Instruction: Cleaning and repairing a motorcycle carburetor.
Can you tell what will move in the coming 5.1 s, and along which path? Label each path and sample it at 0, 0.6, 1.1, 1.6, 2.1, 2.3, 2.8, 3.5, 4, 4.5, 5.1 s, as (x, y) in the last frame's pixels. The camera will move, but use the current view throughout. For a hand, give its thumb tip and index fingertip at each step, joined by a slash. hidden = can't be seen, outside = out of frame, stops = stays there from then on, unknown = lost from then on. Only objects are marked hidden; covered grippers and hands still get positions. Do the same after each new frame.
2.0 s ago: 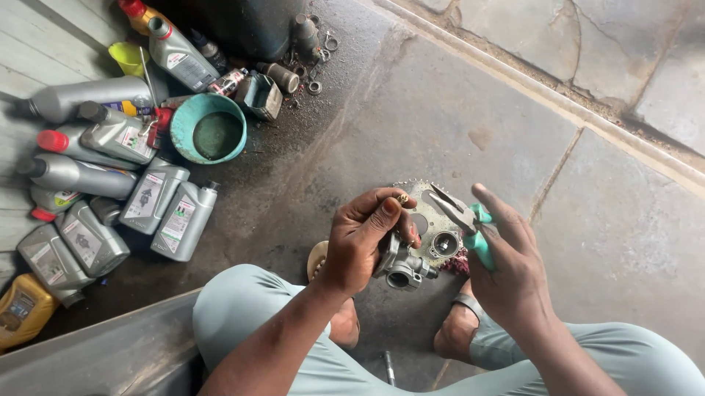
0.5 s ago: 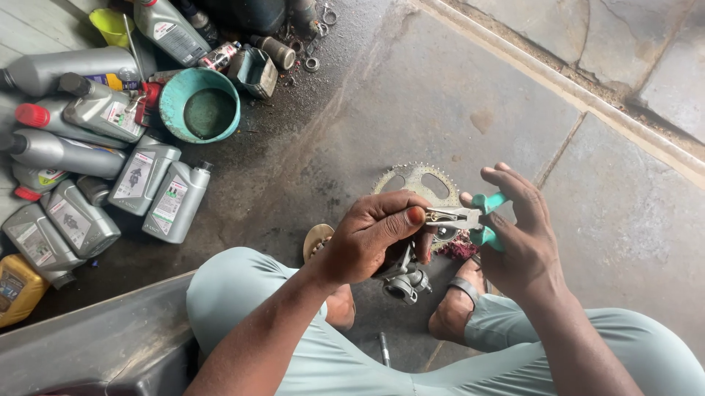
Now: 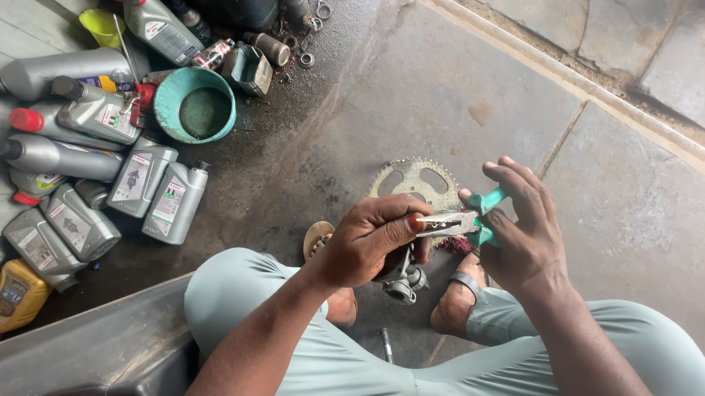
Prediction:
grey metal carburetor body: (403, 277) (412, 287) (416, 289) (415, 282) (415, 259) (409, 244) (413, 249) (419, 261) (417, 247) (395, 214) (399, 218)
teal-handled needle-nose pliers: (468, 221) (476, 237) (478, 241) (474, 236) (478, 222) (465, 215) (462, 216) (470, 229) (464, 212) (411, 190) (405, 202)
small brass plunger: (430, 223) (442, 239) (446, 244) (443, 236) (429, 208) (415, 196) (424, 207) hidden hidden (382, 146) (393, 149)
left hand: (417, 220)/(438, 229) (433, 242)/(449, 245) (439, 248)/(453, 249) (436, 241)/(451, 243) (423, 217)/(436, 208) (412, 209)/(418, 192) (419, 214)/(426, 195) (431, 232)/(438, 215) (418, 210)/(423, 192) (379, 161)/(384, 153) (389, 164)/(395, 154)
right hand: (481, 223)/(463, 195) (464, 220)/(490, 217) (454, 227)/(485, 217) (455, 224)/(476, 210) (467, 210)/(471, 201) (468, 228)/(458, 202) (465, 228)/(465, 189) (469, 212)/(483, 211) (464, 209)/(482, 204) (411, 232)/(426, 218) (403, 238)/(401, 233)

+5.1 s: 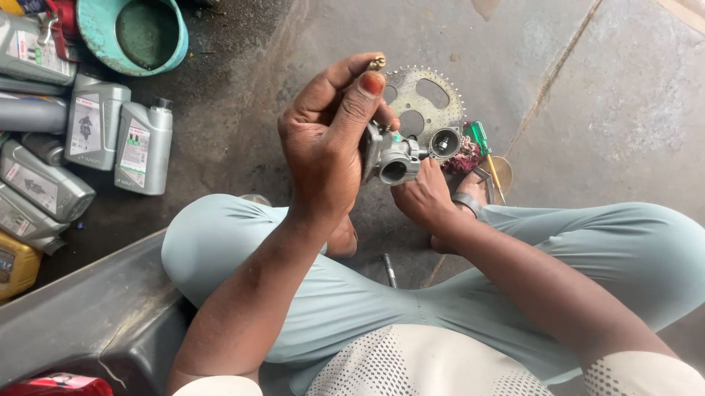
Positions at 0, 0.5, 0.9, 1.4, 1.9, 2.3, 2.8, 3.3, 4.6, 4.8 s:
grey metal carburetor body: (390, 156) (394, 159) (401, 163) (405, 165) (406, 166) (403, 165) (425, 175) (450, 174) hidden hidden
teal-handled needle-nose pliers: (397, 136) hidden hidden hidden hidden hidden (382, 114) stops
small brass plunger: (377, 64) (390, 74) (403, 78) (409, 83) (410, 85) (406, 85) (443, 115) (468, 123) (464, 135) (463, 135)
small coil spring: hidden hidden hidden hidden hidden hidden (519, 110) (474, 129) hidden hidden
left hand: (373, 85)/(380, 71) (384, 95)/(384, 74) (400, 102)/(397, 80) (404, 104)/(404, 82) (410, 107)/(406, 79) (405, 108)/(403, 80) (433, 126)/(438, 104) (458, 132)/(466, 110) (448, 155)/(456, 123) (451, 155)/(453, 125)
right hand: (397, 177)/(394, 171) (448, 137)/(443, 132) (439, 145)/(438, 137) (435, 141)/(439, 139) (435, 140)/(439, 140) (439, 139)/(447, 139) (536, 108)/(534, 90) (493, 134)/(482, 116) (464, 138)/(478, 125) (461, 138)/(476, 127)

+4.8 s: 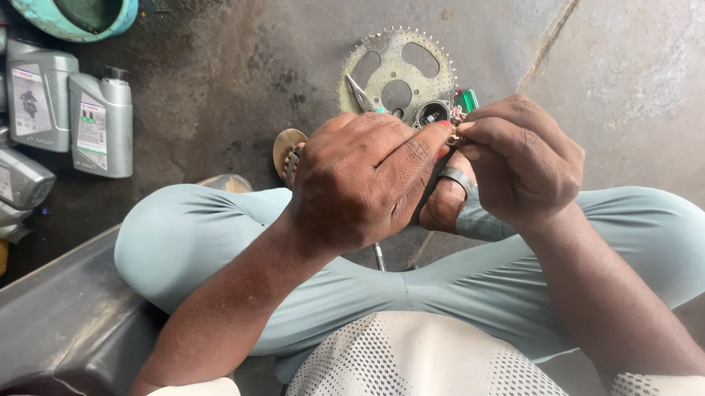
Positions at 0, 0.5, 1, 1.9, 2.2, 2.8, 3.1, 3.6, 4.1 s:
grey metal carburetor body: hidden hidden (350, 116) hidden hidden hidden (354, 114) (380, 154) (405, 191)
small brass plunger: (454, 136) (445, 135) (441, 130) (436, 122) (436, 124) (440, 133) (436, 127) (431, 117) hidden
left hand: (439, 158)/(443, 126) (441, 162)/(434, 122) (433, 155)/(432, 124) (414, 133)/(424, 109) (417, 134)/(423, 109) (424, 143)/(429, 122) (425, 147)/(422, 129) (424, 125)/(424, 110) (422, 110)/(437, 126)
right hand: (452, 138)/(469, 126) (448, 131)/(458, 125) (443, 132)/(450, 130) (444, 135)/(444, 111) (443, 124)/(455, 116) (445, 124)/(454, 121) (440, 139)/(449, 131) (513, 88)/(472, 78) (502, 88)/(491, 80)

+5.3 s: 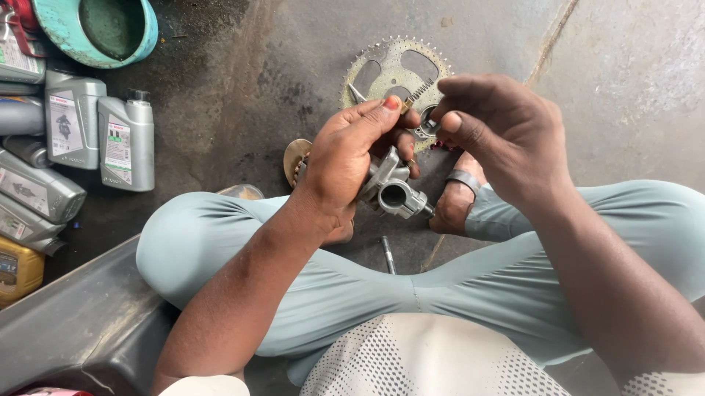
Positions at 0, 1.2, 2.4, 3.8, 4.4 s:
grey metal carburetor body: (391, 187) (360, 122) (382, 145) (364, 130) (385, 146)
small brass plunger: (404, 107) hidden (396, 179) hidden hidden
small coil spring: (420, 91) (469, 107) (414, 175) (379, 158) (399, 172)
left hand: (389, 99)/(417, 125) (316, 72)/(368, 80) (355, 109)/(388, 110) (330, 92)/(372, 94) (356, 110)/(390, 112)
right hand: (449, 119)/(445, 88) (459, 127)/(460, 102) (421, 184)/(437, 166) (429, 187)/(463, 132) (407, 181)/(414, 158)

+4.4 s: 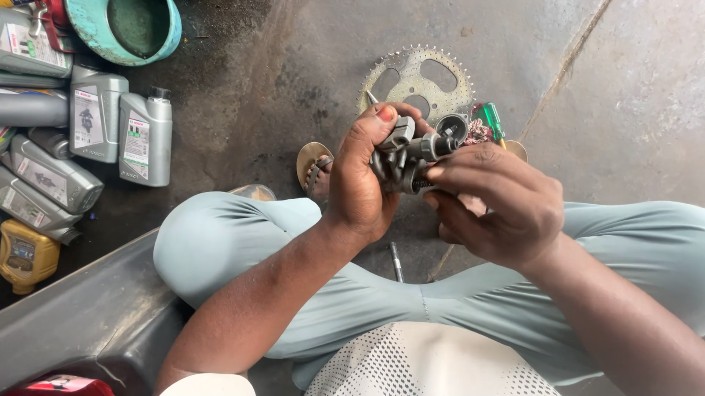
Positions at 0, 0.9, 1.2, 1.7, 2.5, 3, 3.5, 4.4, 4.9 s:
grey metal carburetor body: (408, 154) (389, 135) (334, 111) (347, 123) (360, 122) (391, 127) (393, 137) (397, 141) (405, 121)
small coil spring: (422, 181) (372, 148) (354, 137) (372, 147) (383, 149) (411, 153) hidden hidden hidden
hex cap nut with black sleeve: (450, 131) (450, 131) (450, 131) (450, 131) (468, 111) (449, 147) (410, 158) (408, 169) (420, 141)
left hand: (381, 117)/(414, 119) (361, 96)/(392, 102) (291, 75)/(310, 67) (308, 85)/(346, 79) (321, 86)/(355, 81) (364, 86)/(388, 92) (368, 98)/(390, 98) (375, 105)/(388, 113) (387, 99)/(394, 92)
right hand: (429, 191)/(439, 169) (428, 174)/(440, 143) (537, 77)/(555, 74) (449, 121)/(444, 119) (470, 125)/(473, 114) (460, 159)/(460, 128) (425, 177)/(423, 147) (408, 179)/(413, 162) (426, 146)/(428, 152)

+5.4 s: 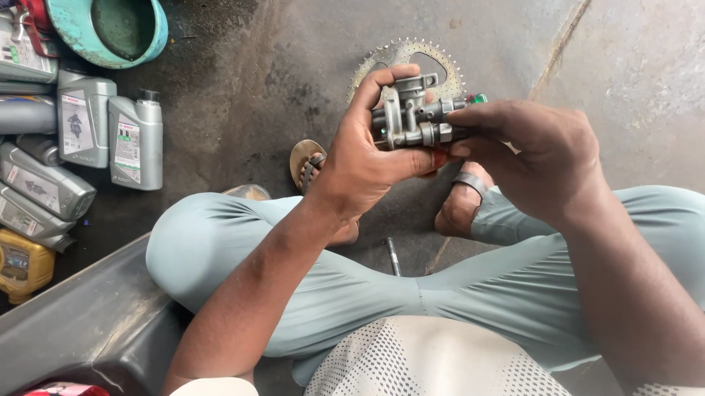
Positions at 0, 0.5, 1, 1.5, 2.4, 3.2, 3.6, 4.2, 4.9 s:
grey metal carburetor body: (408, 112) (405, 115) (405, 117) (398, 108) (409, 126) (406, 123) (421, 141) (430, 153) (444, 171)
hex cap nut with black sleeve: (437, 133) (432, 135) (428, 138) (430, 130) (442, 152) (442, 149) (467, 152) (478, 166) hidden
left hand: (436, 154)/(417, 70) (429, 157)/(412, 76) (425, 151)/(398, 71) (422, 145)/(393, 61) (432, 163)/(403, 74) (431, 159)/(386, 65) (442, 177)/(399, 84) (456, 197)/(408, 109) (471, 213)/(434, 142)
right hand: (458, 142)/(457, 114) (442, 147)/(446, 124) (433, 134)/(447, 139) (436, 128)/(438, 116) (462, 137)/(461, 164) (453, 152)/(445, 149) (499, 146)/(467, 152) (511, 166)/(470, 172) (501, 167)/(474, 182)

